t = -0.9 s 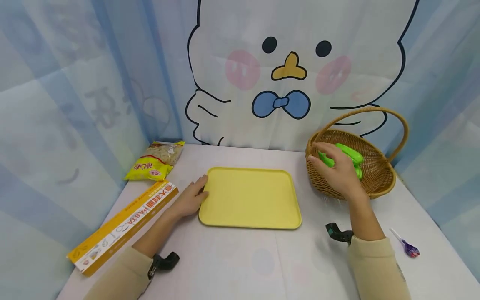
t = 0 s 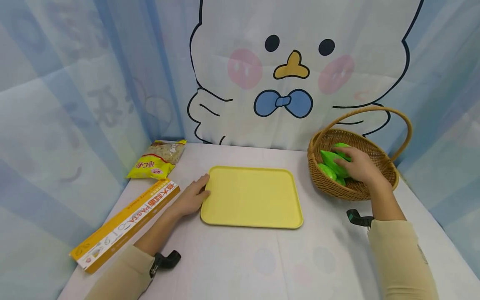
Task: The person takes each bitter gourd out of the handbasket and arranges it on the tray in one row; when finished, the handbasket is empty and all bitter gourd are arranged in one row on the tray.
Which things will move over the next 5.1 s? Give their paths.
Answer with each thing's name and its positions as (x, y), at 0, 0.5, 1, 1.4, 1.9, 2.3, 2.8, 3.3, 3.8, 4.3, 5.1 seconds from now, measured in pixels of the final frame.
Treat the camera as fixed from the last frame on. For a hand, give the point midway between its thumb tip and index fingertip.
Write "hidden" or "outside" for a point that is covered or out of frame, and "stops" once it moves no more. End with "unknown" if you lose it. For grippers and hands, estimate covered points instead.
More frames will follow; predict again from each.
green bitter gourd: (335, 163) (335, 163) (336, 162) (344, 156) (341, 151) (321, 159) (280, 165) (254, 173) (239, 180) (230, 183) (221, 185)
right hand: (332, 154) (331, 158) (332, 158) (339, 150) (343, 146) (326, 159) (282, 163) (255, 170) (240, 176) (231, 179) (222, 179)

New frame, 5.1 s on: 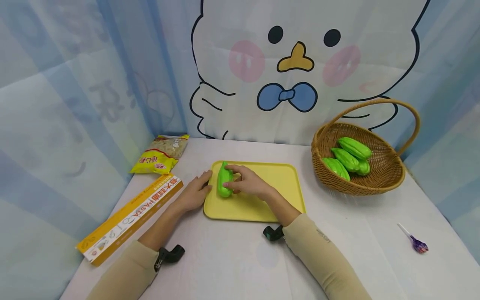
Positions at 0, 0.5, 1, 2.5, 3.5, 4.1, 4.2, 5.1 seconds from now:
right hand: (225, 175) (224, 176) (226, 175) (315, 138) (348, 131) (348, 139) (348, 140) (350, 145)

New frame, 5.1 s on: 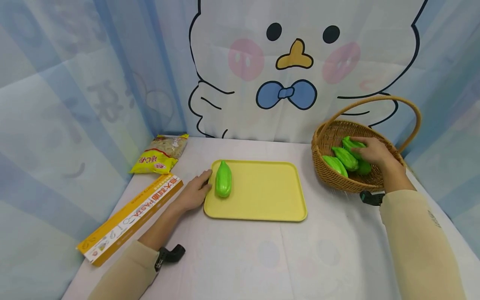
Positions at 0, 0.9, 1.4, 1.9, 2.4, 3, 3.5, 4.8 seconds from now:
green bitter gourd: (354, 148) (359, 131) (352, 139) (339, 149) (308, 151) (278, 156) (261, 167) (242, 180)
right hand: (350, 142) (363, 124) (353, 134) (339, 147) (309, 150) (278, 155) (261, 165) (241, 178)

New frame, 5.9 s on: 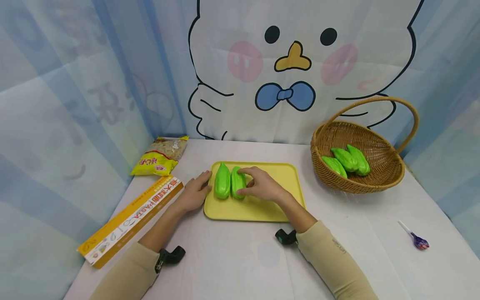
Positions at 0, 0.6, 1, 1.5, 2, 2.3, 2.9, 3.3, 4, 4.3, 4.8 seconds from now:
right hand: (238, 181) (241, 176) (249, 162) (269, 151) (297, 141) (311, 139) (333, 138) (337, 140) (341, 146) (341, 150) (341, 154)

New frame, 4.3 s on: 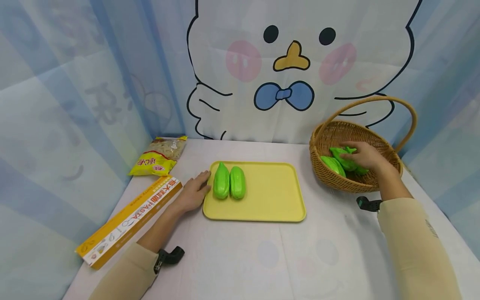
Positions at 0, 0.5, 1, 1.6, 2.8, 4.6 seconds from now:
green bitter gourd: (343, 158) (343, 159) (343, 158) (341, 156) (342, 154) (310, 157)
right hand: (339, 149) (339, 153) (340, 156) (343, 151) (342, 148) (313, 156)

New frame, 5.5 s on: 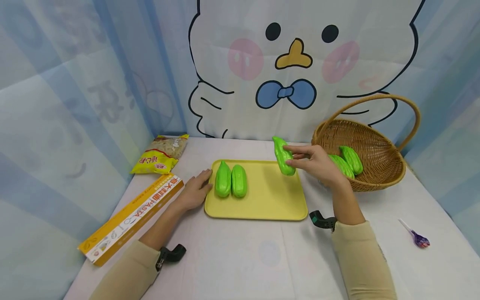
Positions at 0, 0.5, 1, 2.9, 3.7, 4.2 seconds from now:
green bitter gourd: (283, 156) (270, 163) (260, 173) (252, 180) stops
right hand: (286, 155) (271, 162) (260, 170) (251, 176) (254, 176) (256, 176)

